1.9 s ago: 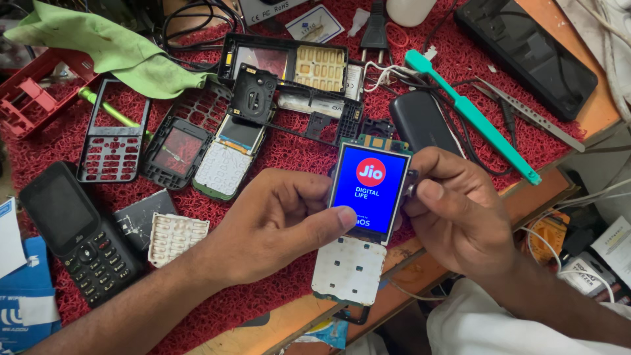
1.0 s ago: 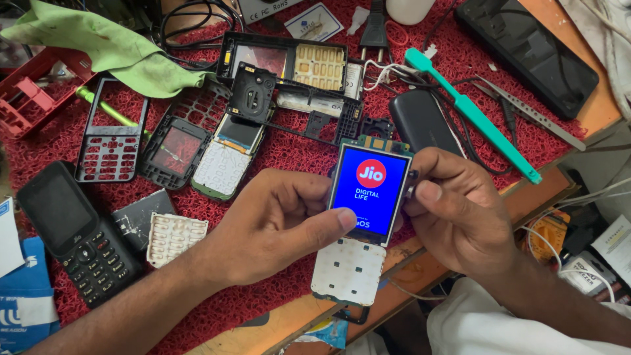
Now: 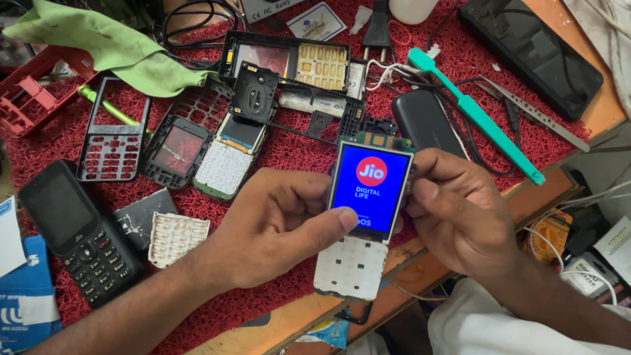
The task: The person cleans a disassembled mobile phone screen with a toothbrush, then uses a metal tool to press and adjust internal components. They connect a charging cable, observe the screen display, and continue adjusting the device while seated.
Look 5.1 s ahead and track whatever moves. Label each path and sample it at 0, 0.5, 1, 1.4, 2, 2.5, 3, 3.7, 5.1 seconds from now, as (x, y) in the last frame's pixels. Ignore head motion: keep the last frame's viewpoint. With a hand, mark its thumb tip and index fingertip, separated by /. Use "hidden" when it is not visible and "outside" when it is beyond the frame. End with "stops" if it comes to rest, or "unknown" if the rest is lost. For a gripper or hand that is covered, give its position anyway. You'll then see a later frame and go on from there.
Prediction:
disassembled phone with blue screen: (361, 217) (341, 176) (340, 180) (343, 183) (344, 186) (345, 186) (343, 185) (345, 186) (352, 201)
teal toothbrush: (473, 113) (473, 113) (473, 113) (473, 113) (473, 113) (473, 113) (473, 113) (484, 103) (481, 128)
left hand: (347, 223)/(363, 223) (333, 181)/(347, 176) (332, 185)/(347, 180) (335, 189)/(344, 189) (334, 192)/(345, 192) (335, 191)/(344, 196) (334, 190)/(348, 185) (335, 195)/(338, 204) (338, 212)/(321, 224)
right hand: (431, 183)/(406, 176) (423, 188)/(395, 179) (420, 195)/(392, 185) (420, 199)/(395, 188) (420, 198)/(395, 187) (420, 197)/(396, 186) (418, 200)/(393, 188) (474, 111)/(479, 83) (489, 146)/(480, 119)

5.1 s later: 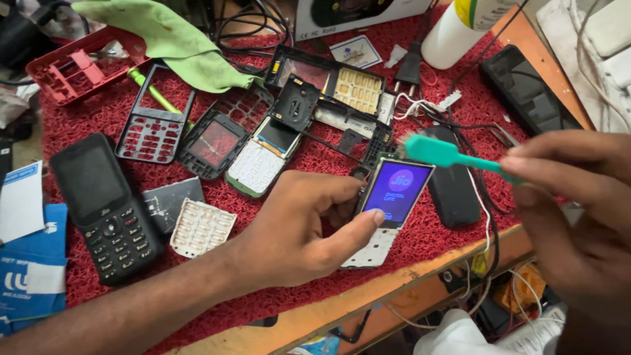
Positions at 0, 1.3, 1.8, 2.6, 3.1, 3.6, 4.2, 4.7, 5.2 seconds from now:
disassembled phone with blue screen: (386, 215) (385, 210) (388, 211) (376, 207) (375, 212) (371, 190) (372, 190) (216, 184) (397, 189)
teal toothbrush: (503, 169) (489, 214) (487, 187) (470, 205) (519, 122) (508, 147) (530, 146) (401, 157) hidden
left hand: (374, 223)/(352, 233) (371, 230)/(350, 234) (371, 234)/(354, 238) (355, 239)/(344, 235) (364, 229)/(344, 233) (365, 195)/(371, 197) (366, 190)/(377, 190) (207, 190)/(218, 190) (398, 193)/(392, 190)
right hand: (513, 184)/(511, 159) (514, 235)/(489, 211) (486, 219)/(474, 198) (491, 206)/(488, 187) (514, 173)/(515, 155) (500, 152)/(503, 129) (523, 154)/(528, 132) (393, 167)/(402, 137) (346, 192)/(349, 173)

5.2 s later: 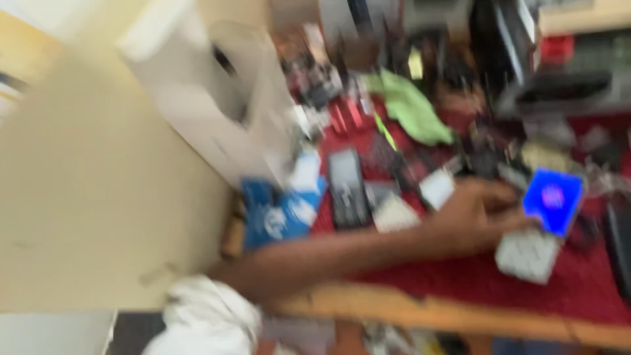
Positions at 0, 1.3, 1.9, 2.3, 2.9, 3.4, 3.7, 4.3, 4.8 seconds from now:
disassembled phone with blue screen: (541, 223) (519, 235) (520, 234) (522, 235) (517, 227) stops
teal toothbrush: hidden outside outside outside outside (606, 289) (605, 298) (611, 303) outside
left hand: (541, 222)/(537, 226) (514, 235)/(513, 242) (515, 233)/(520, 239) (518, 233)/(524, 238) (510, 225)/(518, 232) stops
right hand: (496, 226)/(502, 213) outside outside outside outside (614, 312)/(600, 283) (624, 320)/(601, 290) outside/(612, 297) (624, 267)/outside

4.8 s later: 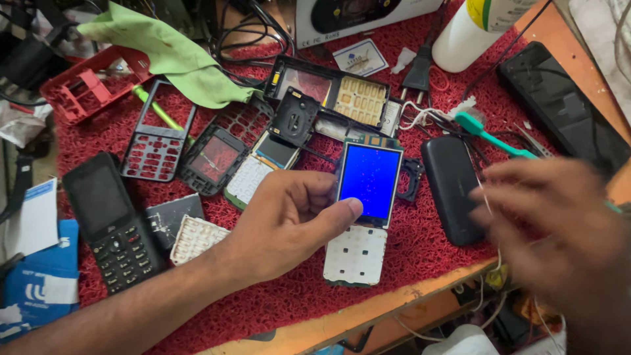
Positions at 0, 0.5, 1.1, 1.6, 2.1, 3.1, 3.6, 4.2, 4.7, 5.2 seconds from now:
metal tweezers: (535, 144) (535, 144) (535, 144) (535, 144) (535, 144) (531, 136) (480, 174) (392, 240) stops
left hand: (355, 211)/(366, 216) (359, 213)/(361, 227) (359, 216)/(354, 234) (359, 210)/(363, 223) (359, 210)/(366, 219) (356, 207)/(360, 220) stops
right hand: (479, 212)/(486, 189) (389, 261)/(387, 243) (386, 263)/(391, 249) (392, 254)/(395, 237) (386, 262)/(390, 244) (544, 151)/(544, 138) (516, 236)/(526, 214) (436, 258)/(411, 229) stops

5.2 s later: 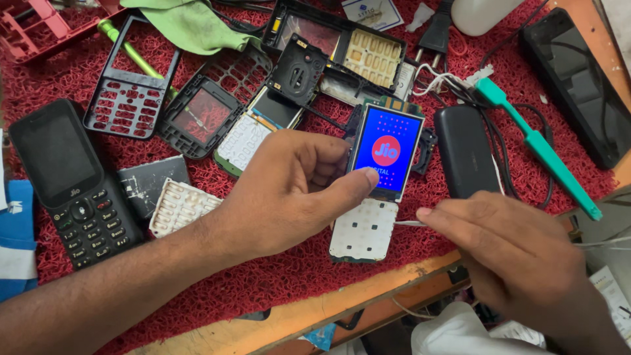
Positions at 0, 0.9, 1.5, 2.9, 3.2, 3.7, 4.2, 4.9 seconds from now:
right hand: (451, 244)/(431, 210) (437, 235)/(432, 216) (437, 240)/(429, 216) (432, 244)/(426, 220) (441, 236)/(429, 211) (437, 245)/(427, 221) (433, 246)/(426, 226) (438, 233)/(431, 214)

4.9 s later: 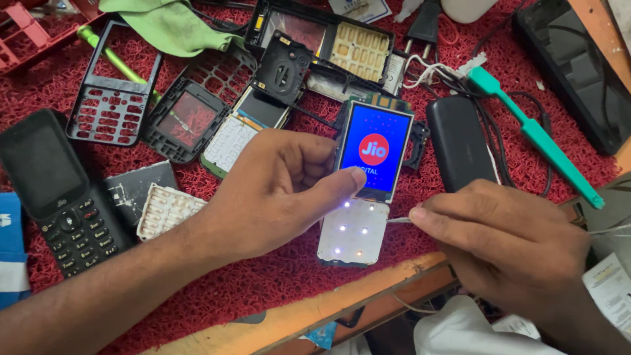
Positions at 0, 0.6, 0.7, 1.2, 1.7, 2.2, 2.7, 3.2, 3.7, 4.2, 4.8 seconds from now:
left hand: (357, 184)/(357, 200) (360, 183)/(354, 206) (361, 183)/(354, 203) (358, 184)/(354, 205) (358, 184)/(352, 204) (359, 185)/(348, 208) (360, 184)/(356, 205) (360, 187)/(347, 211) (358, 188)/(350, 210) (361, 193)/(334, 216) (361, 200)/(353, 214)
right hand: (429, 227)/(420, 208) (424, 224)/(421, 211) (425, 222)/(422, 211) (428, 222)/(422, 205) (421, 227)/(417, 209) (420, 233)/(415, 215) (424, 219)/(423, 195) (422, 222)/(419, 199) stops

